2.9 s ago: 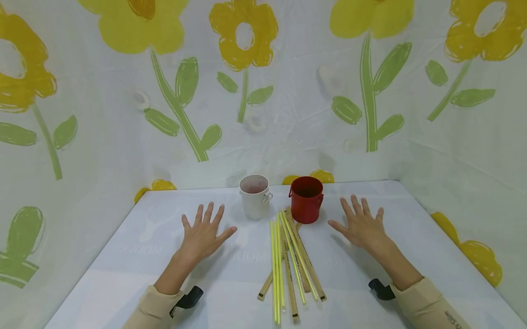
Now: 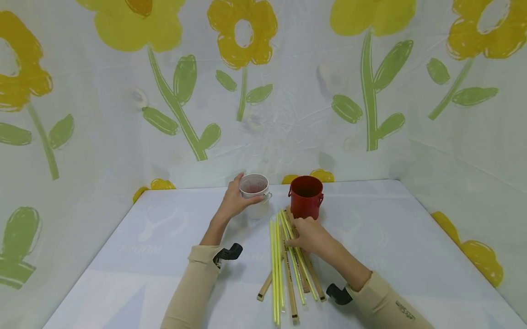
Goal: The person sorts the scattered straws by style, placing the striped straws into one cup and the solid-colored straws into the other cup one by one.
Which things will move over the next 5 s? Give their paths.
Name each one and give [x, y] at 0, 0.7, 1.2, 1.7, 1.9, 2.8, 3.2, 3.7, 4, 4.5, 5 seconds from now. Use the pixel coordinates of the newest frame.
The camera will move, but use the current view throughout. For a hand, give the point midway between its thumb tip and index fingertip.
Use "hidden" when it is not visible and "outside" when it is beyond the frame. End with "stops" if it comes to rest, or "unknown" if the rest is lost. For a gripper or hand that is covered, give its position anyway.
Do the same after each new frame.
yellow straw: [299, 255] [299, 254] [299, 254] [299, 254] [299, 254] [298, 250] [296, 242] [293, 231] [290, 224] [287, 212] [283, 196]
right hand: [288, 244] [288, 245] [288, 241] [286, 240] [286, 241] [288, 235] [288, 228] [288, 217] [287, 211] [286, 198] [282, 182]

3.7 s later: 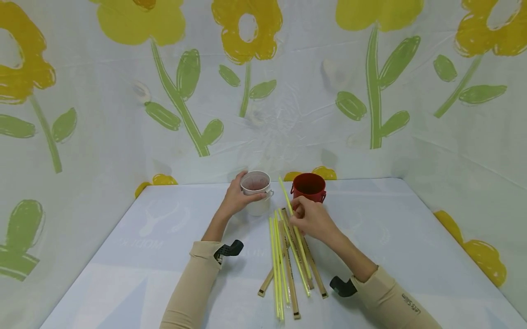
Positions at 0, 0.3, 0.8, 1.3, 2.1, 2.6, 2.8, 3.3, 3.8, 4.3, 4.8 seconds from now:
yellow straw: [295, 228] [292, 222] [289, 210] [286, 193] [278, 166] [275, 145] [275, 142] [274, 136] [268, 152] [264, 166] [262, 169]
right hand: [290, 215] [290, 208] [288, 195] [285, 179] [279, 151] [275, 135] [275, 133] [273, 132] [266, 149] [263, 161] [261, 164]

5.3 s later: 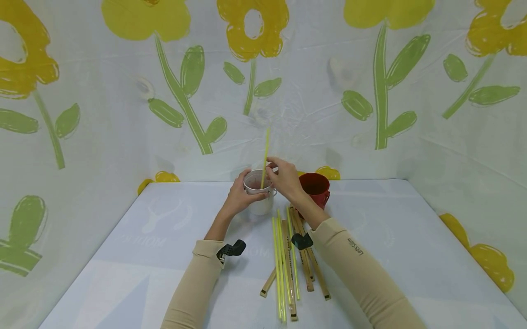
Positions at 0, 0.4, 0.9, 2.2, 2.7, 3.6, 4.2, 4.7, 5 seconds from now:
right hand: [264, 164] [266, 165] [269, 167] [280, 198] [283, 209] [275, 224] [276, 233] [276, 237] [278, 241]

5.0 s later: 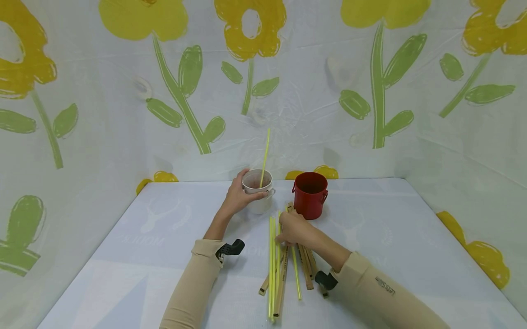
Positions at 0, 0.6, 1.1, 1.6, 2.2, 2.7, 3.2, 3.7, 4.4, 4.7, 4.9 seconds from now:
yellow straw: [278, 257] [282, 257] [282, 257] [281, 255] [281, 250] [286, 241] [287, 230] [286, 215] [285, 195] [282, 186] [280, 180]
right hand: [276, 240] [275, 236] [274, 236] [275, 236] [274, 223] [279, 214] [280, 204] [281, 192] [282, 174] [280, 167] [279, 162]

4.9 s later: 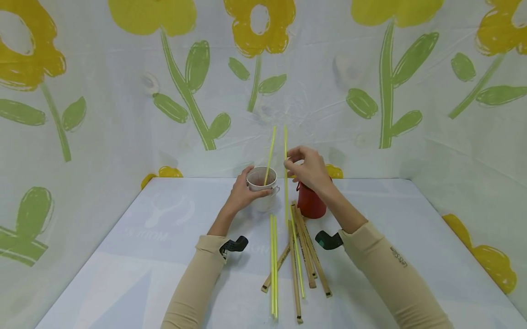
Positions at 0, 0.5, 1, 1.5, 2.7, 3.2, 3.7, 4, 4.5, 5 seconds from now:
yellow straw: [286, 178] [282, 157] [275, 140] [273, 136] [265, 161] stops
right hand: [285, 160] [280, 143] [276, 127] [273, 126] [264, 154] [264, 156] [265, 158] [266, 158] [266, 161] [268, 166]

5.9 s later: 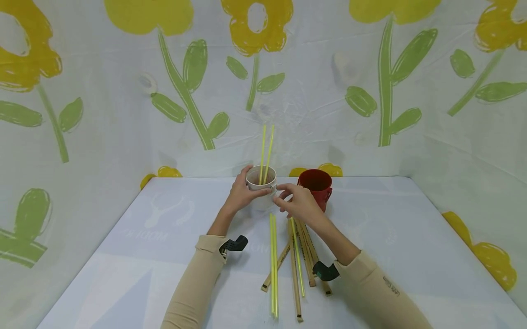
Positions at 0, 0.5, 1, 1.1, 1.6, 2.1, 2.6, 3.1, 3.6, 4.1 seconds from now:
right hand: [273, 195] [272, 211] [270, 224] [270, 225] [271, 233] [272, 237] [272, 242] [272, 242] [272, 242] [271, 236]

